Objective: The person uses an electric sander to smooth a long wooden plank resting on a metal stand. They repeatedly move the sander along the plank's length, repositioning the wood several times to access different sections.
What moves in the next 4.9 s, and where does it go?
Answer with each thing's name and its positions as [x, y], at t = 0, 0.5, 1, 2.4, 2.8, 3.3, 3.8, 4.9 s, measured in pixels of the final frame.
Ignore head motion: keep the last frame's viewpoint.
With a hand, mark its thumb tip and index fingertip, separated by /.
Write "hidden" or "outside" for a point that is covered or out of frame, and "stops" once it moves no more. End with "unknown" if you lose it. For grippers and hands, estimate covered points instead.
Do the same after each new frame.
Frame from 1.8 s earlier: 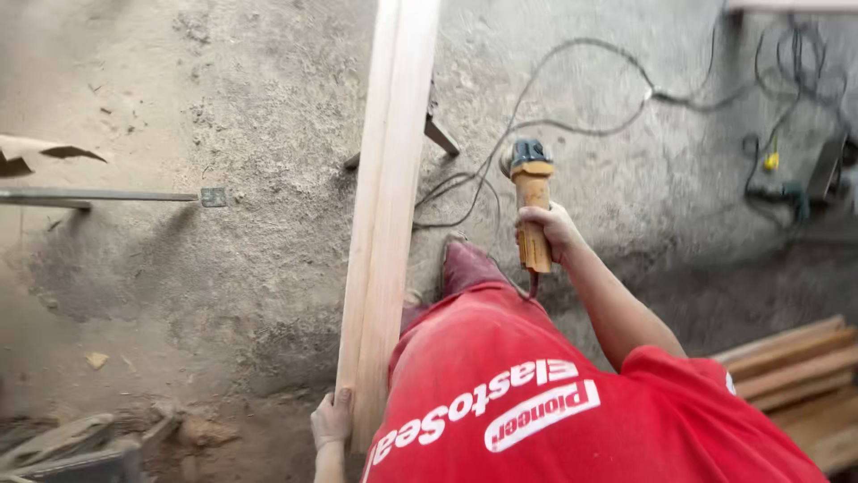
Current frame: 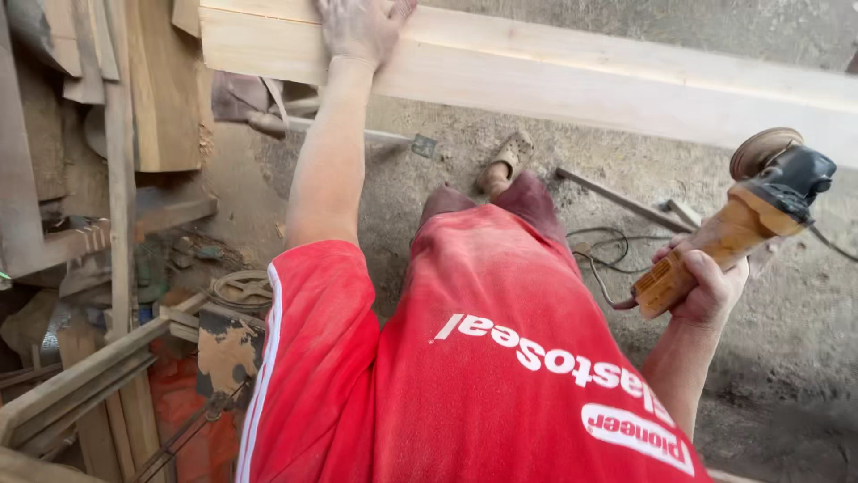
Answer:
long pale wooden plank: hidden [825, 239] outside outside outside outside outside outside
yellow and black electric sander: [735, 228] outside outside outside outside outside outside outside
right hand: [696, 253]/[705, 226] outside outside outside outside outside outside outside

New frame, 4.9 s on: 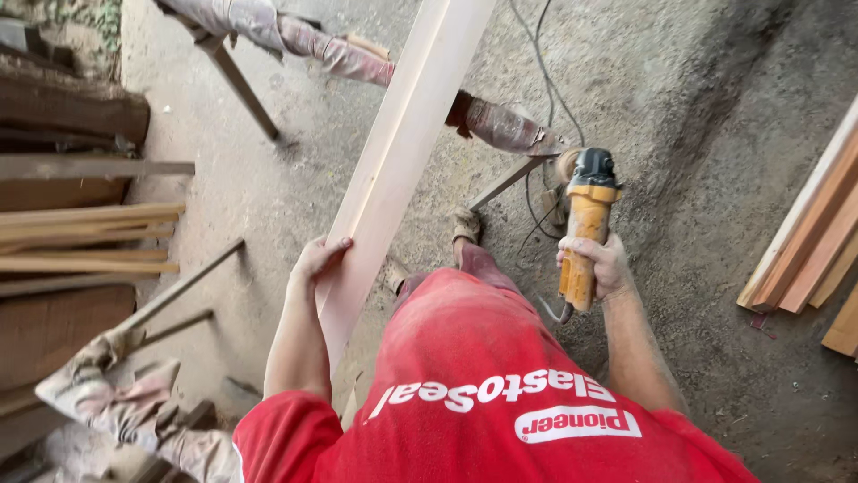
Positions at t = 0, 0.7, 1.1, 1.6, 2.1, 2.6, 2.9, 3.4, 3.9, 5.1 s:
long pale wooden plank: [402, 134] [407, 235] [439, 280] [411, 350] [556, 199] [556, 199] [556, 199] [275, 220] [267, 364] [375, 401]
yellow and black electric sander: [587, 221] [632, 191] [669, 226] [663, 244] [664, 220] [489, 235] [300, 252] [343, 214] [392, 175] [468, 256]
left hand: [353, 239]/[348, 242] [393, 288]/[383, 268] [440, 303]/[434, 284] [422, 366]/[393, 359] [580, 297]/[581, 262] [464, 338]/[454, 299] [328, 356]/[311, 317] [255, 278]/[219, 255] [287, 279]/[219, 264] [364, 349]/[349, 336]
right hand: [574, 242]/[570, 233] [628, 217]/[612, 196] [673, 249]/[645, 225] [679, 272]/[637, 236] [666, 243]/[635, 218] [485, 262]/[469, 229] [312, 286]/[299, 254] [341, 253]/[338, 214] [388, 205]/[380, 180] [471, 270]/[461, 262]

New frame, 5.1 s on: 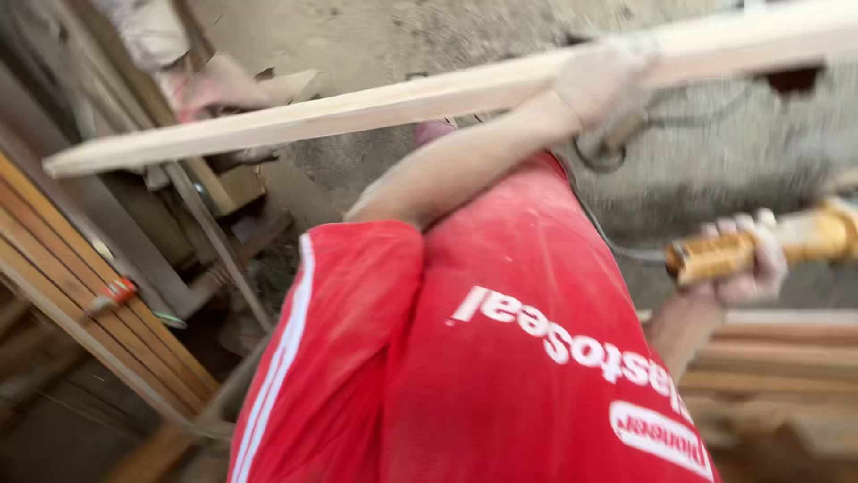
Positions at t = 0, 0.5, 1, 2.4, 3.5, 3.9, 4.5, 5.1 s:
long pale wooden plank: [496, 87] [599, 150] [557, 138] [399, 69] stops
yellow and black electric sander: [798, 239] [791, 303] [671, 267] [216, 51] [133, 63] [130, 53] [170, 69] [268, 116]
left hand: [627, 78]/[655, 52] [535, 131]/[585, 102] [440, 87]/[455, 68] [272, 166]/[256, 141] [119, 85]/[170, 88] [121, 71]/[172, 79] [159, 82]/[211, 95] [256, 132]/[297, 147]
right hand: [771, 242]/[769, 222] [795, 305]/[803, 275] [651, 276]/[667, 239] [206, 99]/[218, 61] [113, 94]/[127, 63] [108, 85]/[132, 60] [147, 100]/[167, 74] [240, 150]/[266, 122]

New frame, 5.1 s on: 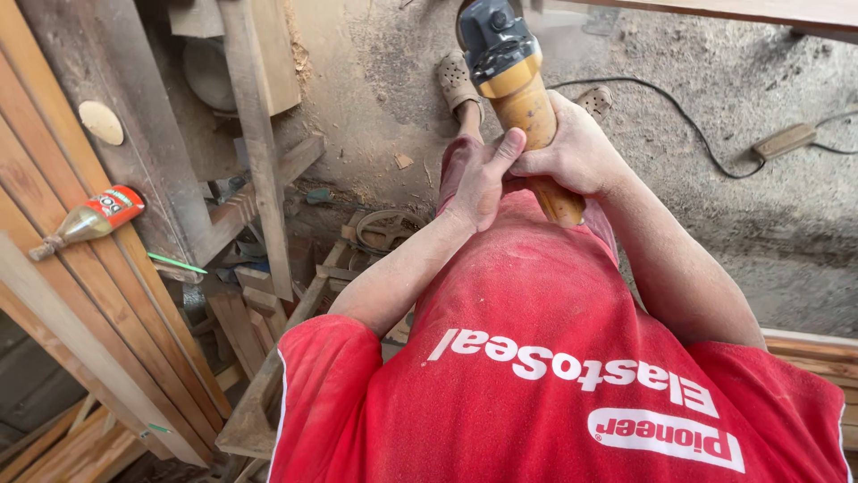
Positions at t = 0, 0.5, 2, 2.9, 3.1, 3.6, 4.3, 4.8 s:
long pale wooden plank: [764, 9] [764, 9] [764, 9] [764, 9] [764, 9] [764, 9] outside outside
yellow and black electric sander: [520, 101] [665, 138] [311, 70] [741, 144] [813, 164] outside [807, 177] [796, 159]
left hand: [513, 130]/[541, 133] [647, 159]/[651, 171] [305, 99]/[353, 96] [723, 168]/[717, 175] [796, 178]/[775, 186] outside [654, 10]/outside [645, 7]/outside
right hand: [508, 165]/[518, 111] [629, 189]/[641, 136] [310, 123]/[324, 78] [722, 202]/[730, 147] [789, 210]/[803, 157] outside [773, 229]/[786, 178] [773, 218]/[783, 164]

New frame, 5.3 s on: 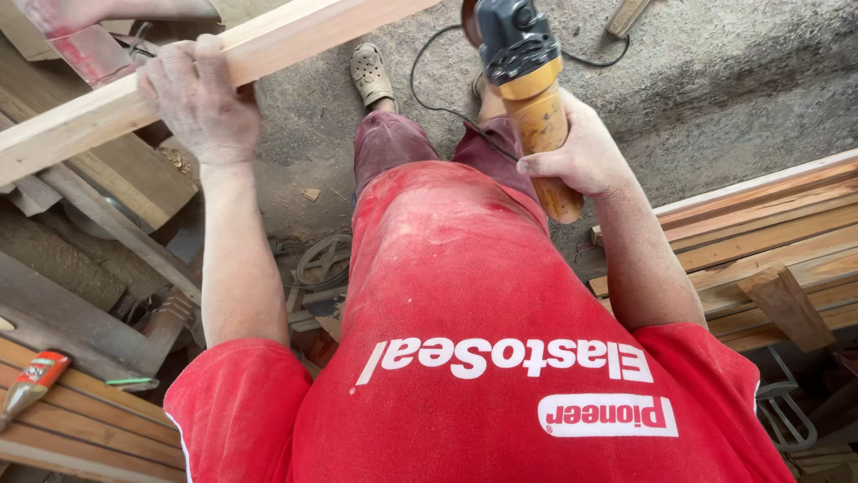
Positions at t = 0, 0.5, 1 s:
long pale wooden plank: [275, 40] [307, 31] [319, 11]
yellow and black electric sander: [534, 105] [792, 25] outside
left hand: [205, 74]/[215, 52] [226, 99]/[196, 56] [210, 102]/[173, 56]
right hand: [521, 168]/[520, 109] [755, 90]/[763, 34] outside

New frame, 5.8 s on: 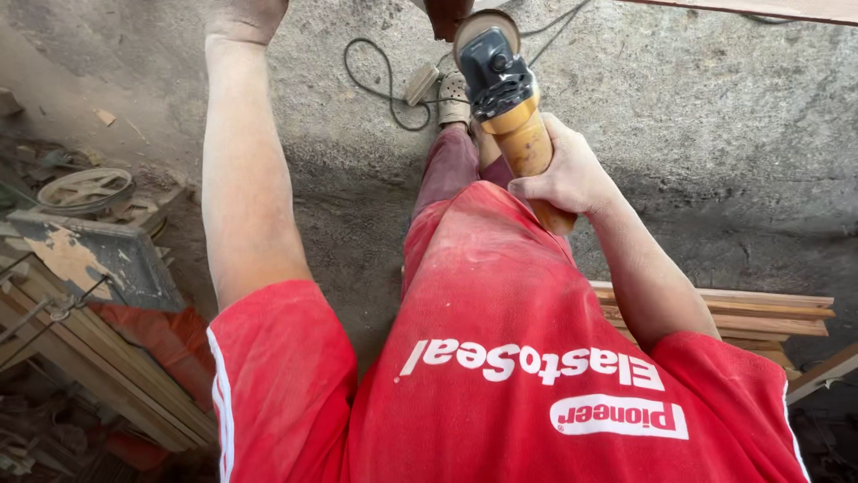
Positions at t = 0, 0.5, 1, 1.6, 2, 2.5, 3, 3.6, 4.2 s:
yellow and black electric sander: [517, 131] [496, 115] [580, 133] [783, 172] outside [798, 172] [802, 164] outside outside
right hand: [511, 191]/[518, 134] [488, 170]/[495, 113] [551, 185]/[568, 131] [747, 199]/[763, 160] outside [771, 218]/[789, 160] [779, 214]/[792, 160] outside outside

